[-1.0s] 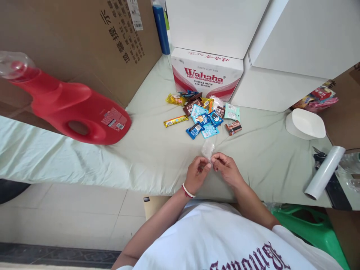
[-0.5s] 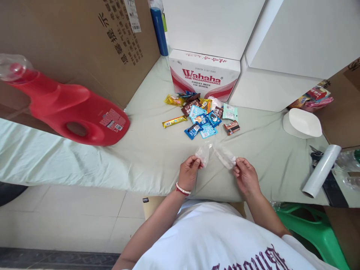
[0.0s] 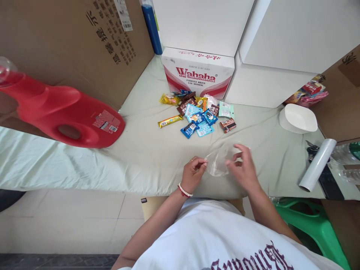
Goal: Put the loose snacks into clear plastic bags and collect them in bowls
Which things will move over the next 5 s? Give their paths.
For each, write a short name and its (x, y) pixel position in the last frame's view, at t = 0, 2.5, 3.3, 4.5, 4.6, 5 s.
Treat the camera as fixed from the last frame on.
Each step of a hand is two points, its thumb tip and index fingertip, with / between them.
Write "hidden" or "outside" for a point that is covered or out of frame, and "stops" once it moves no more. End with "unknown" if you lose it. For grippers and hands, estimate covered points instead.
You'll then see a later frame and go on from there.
clear plastic bag: (218, 161) (195, 159) (207, 161) (204, 163) stops
brown snack packet: (228, 125) (228, 125) (228, 125) (218, 150) (216, 148) (197, 156)
right hand: (231, 158)/(234, 148) (209, 141)/(210, 143) (230, 153)/(232, 155) (221, 157)/(218, 147) (218, 155)/(214, 145) (206, 134)/(207, 129)

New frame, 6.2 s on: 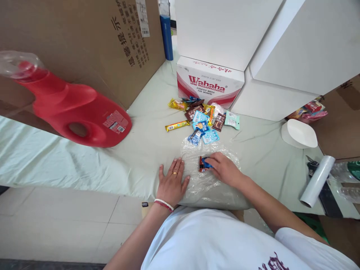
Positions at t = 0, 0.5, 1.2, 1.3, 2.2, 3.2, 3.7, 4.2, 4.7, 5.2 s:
clear plastic bag: (208, 172) (208, 172) (208, 172) (210, 173) (210, 166) (210, 163) (210, 161) (210, 159) (208, 157) (208, 157)
dark blue snack packet: (207, 163) (205, 164) (214, 165) (214, 164) (214, 164) (214, 164) (214, 164) (214, 164) (214, 164) (218, 163)
left hand: (188, 176)/(186, 161) (188, 176)/(186, 161) (189, 191)/(196, 174) (187, 197)/(193, 172) (188, 166)/(193, 164) (190, 175)/(194, 171) (186, 168)/(188, 168) (193, 167)/(194, 168) (177, 153)/(177, 149) (214, 164)/(217, 160)
right hand: (212, 169)/(204, 161) (206, 170)/(202, 158) (218, 179)/(214, 163) (223, 203)/(218, 180) (227, 158)/(223, 159) (222, 151)/(224, 158) (223, 152)/(224, 158) (222, 153)/(224, 159) (220, 153)/(225, 161) (223, 148)/(226, 151)

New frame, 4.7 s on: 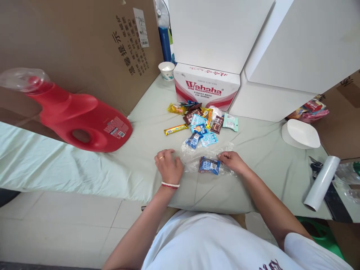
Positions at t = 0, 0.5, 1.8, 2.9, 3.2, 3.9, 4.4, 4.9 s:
clear plastic bag: (207, 160) (208, 159) (205, 159) (204, 165) (210, 162) (211, 162) (216, 161) (260, 140)
brown snack packet: hidden hidden hidden hidden hidden hidden (216, 160) (261, 140)
left hand: (175, 157)/(174, 153) (212, 166)/(215, 162) (207, 168)/(209, 169) (199, 164)/(196, 166) (205, 159)/(211, 158) (211, 164)/(205, 157) (220, 183)/(225, 170) (175, 182)/(173, 177)
right hand: (218, 155)/(224, 163) (221, 150)/(224, 153) (213, 169)/(201, 162) (211, 172)/(199, 171) (216, 175)/(203, 173) (222, 166)/(220, 167) (222, 164)/(215, 163) unknown

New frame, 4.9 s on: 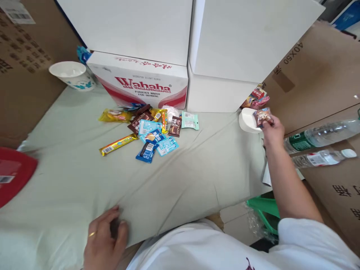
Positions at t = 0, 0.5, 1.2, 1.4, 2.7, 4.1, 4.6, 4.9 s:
clear plastic bag: (219, 137) (243, 117) (241, 121) stops
brown snack packet: (220, 136) (243, 117) (241, 121) stops
clear plastic bag: hidden hidden hidden (171, 111) (167, 154) (159, 187) (158, 188) (161, 180)
left hand: (125, 220)/(122, 213) (124, 222)/(126, 218) (120, 227)/(128, 218) (120, 229)/(128, 219) (142, 189)/(144, 181) (158, 194)/(155, 197) (160, 195)/(157, 197) (148, 193)/(146, 193)

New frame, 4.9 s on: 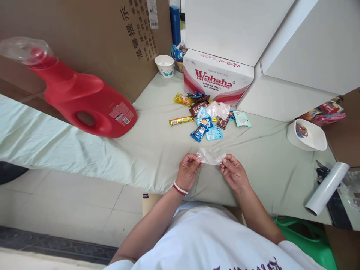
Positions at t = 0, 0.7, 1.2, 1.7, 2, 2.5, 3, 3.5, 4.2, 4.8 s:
clear plastic bag: (211, 156) (212, 156) (209, 146) (198, 152) (202, 154) (208, 153) (210, 156) (211, 160) (214, 167) (206, 166)
left hand: (202, 160)/(197, 161) (200, 159)/(195, 161) (174, 143)/(168, 145) (217, 163)/(209, 168) (214, 166)/(211, 168) (215, 163)/(212, 169) (199, 168)/(205, 167) (208, 149)/(208, 153) (206, 155)/(201, 161) (177, 149)/(180, 153)
right hand: (223, 159)/(224, 159) (223, 162)/(222, 162) (241, 163)/(239, 160) (226, 177)/(216, 175) (232, 181)/(224, 179) (222, 156)/(220, 157) (228, 159)/(227, 161) (229, 160)/(228, 163) (222, 169)/(225, 154) (234, 147)/(235, 151)

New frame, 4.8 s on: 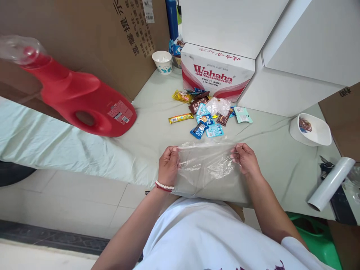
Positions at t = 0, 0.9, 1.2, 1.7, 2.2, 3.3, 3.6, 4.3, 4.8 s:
clear plastic bag: (206, 164) (217, 171) (218, 170) (211, 166) (221, 170) (221, 165) (215, 163) stops
blue cookie packet: (199, 130) (199, 130) (199, 130) (199, 130) (199, 130) (199, 130) (195, 129) (212, 171) (214, 169)
left hand: (177, 147)/(179, 151) (196, 146)/(195, 154) (204, 158)/(203, 165) (184, 138)/(181, 133) (204, 162)/(201, 145) (203, 157)/(202, 145) (207, 166)/(201, 143) (201, 158)/(198, 140) (202, 158)/(198, 140)
right hand: (234, 143)/(236, 148) (240, 147)/(238, 151) (242, 146)/(239, 149) (240, 143)/(237, 144) (247, 151)/(245, 152) (193, 173)/(188, 173) (199, 128)/(192, 125) (212, 176)/(205, 165) (204, 117)/(200, 112)

